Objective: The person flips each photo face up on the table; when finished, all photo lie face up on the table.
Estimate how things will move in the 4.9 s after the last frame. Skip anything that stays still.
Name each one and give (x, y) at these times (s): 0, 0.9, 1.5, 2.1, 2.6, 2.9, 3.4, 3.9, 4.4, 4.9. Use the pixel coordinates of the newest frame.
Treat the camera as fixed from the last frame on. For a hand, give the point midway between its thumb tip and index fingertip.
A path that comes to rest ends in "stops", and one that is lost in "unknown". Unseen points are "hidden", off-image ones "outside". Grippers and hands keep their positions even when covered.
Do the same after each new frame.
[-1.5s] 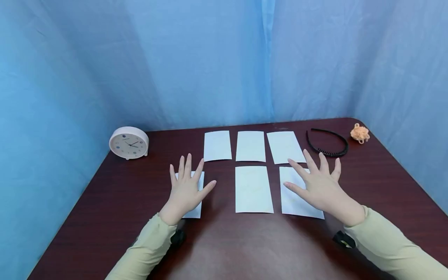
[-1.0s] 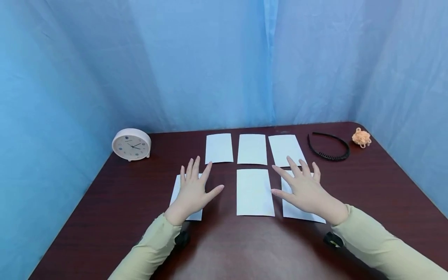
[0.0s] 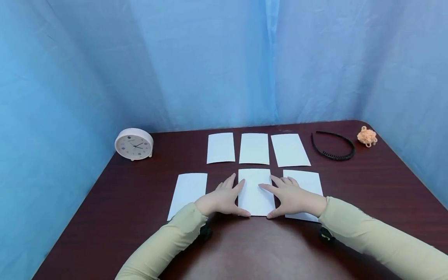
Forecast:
blue sunset road photo: (255, 191) (255, 193) (255, 191) (253, 185) (254, 177) (250, 180) (251, 179) (258, 163) (254, 160) (249, 161)
left hand: (251, 195) (251, 199) (250, 200) (248, 192) (242, 178) (241, 167) (241, 168) (237, 167) (233, 162) (227, 159)
right hand: (267, 199) (264, 203) (267, 204) (265, 182) (269, 163) (270, 164) (273, 159) (284, 154) stops

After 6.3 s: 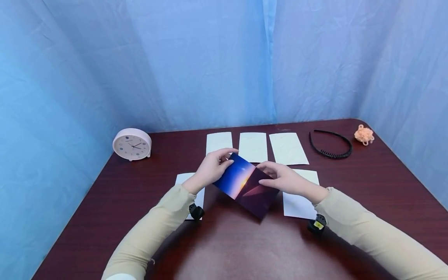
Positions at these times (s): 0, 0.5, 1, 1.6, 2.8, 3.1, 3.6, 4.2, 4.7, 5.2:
blue sunset road photo: (248, 186) (250, 187) (253, 172) (254, 161) (250, 167) (251, 168) (250, 172) (250, 181) (250, 186) (251, 188)
left hand: (240, 156) (242, 153) (225, 142) (232, 152) (236, 157) (237, 159) (237, 164) (239, 174) (241, 179) (241, 179)
right hand: (260, 175) (258, 179) (266, 170) (265, 161) (270, 157) (268, 159) (268, 165) (266, 174) (267, 179) (267, 182)

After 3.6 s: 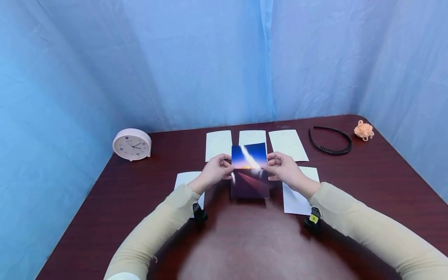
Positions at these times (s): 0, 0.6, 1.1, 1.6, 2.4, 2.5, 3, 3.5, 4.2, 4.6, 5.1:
blue sunset road photo: (250, 170) (250, 179) (250, 184) (251, 186) stops
left hand: (237, 162) (239, 172) (241, 177) (241, 177) (241, 177) (240, 176) (240, 171) (244, 170) (262, 172) (279, 176) (290, 182)
right hand: (267, 163) (267, 172) (267, 177) (268, 179) (269, 180) (269, 180) (270, 176) (279, 174) (295, 177) (303, 178) (311, 184)

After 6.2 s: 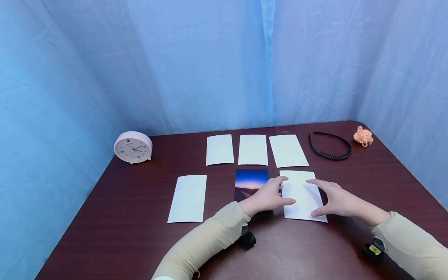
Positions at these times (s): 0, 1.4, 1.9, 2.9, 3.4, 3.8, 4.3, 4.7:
pink sky photo with silhouettes: (302, 195) (301, 196) (302, 195) (298, 186) (302, 182) (302, 177) (305, 169) (305, 160)
left hand: (295, 189) (295, 192) (293, 193) (294, 193) (289, 182) (287, 173) (283, 164) (282, 165)
right hand: (309, 198) (308, 203) (308, 205) (315, 188) (320, 183) (323, 174) (324, 164) (325, 158)

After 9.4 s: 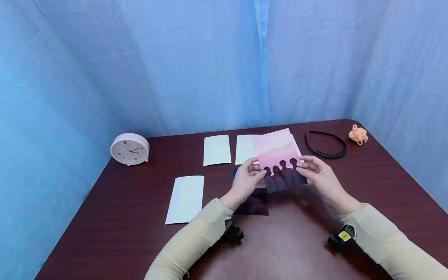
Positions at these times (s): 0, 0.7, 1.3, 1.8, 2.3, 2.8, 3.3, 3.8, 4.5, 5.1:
pink sky photo with silhouettes: (280, 161) (297, 176) (302, 186) (300, 190) stops
left hand: (267, 165) (283, 174) (287, 180) (285, 185) (285, 195) (284, 196) (286, 196) (286, 189) (271, 177) (238, 172)
right hand: (300, 164) (311, 170) (315, 180) (314, 185) (310, 187) (310, 186) (312, 186) (313, 184) (303, 175) (278, 173)

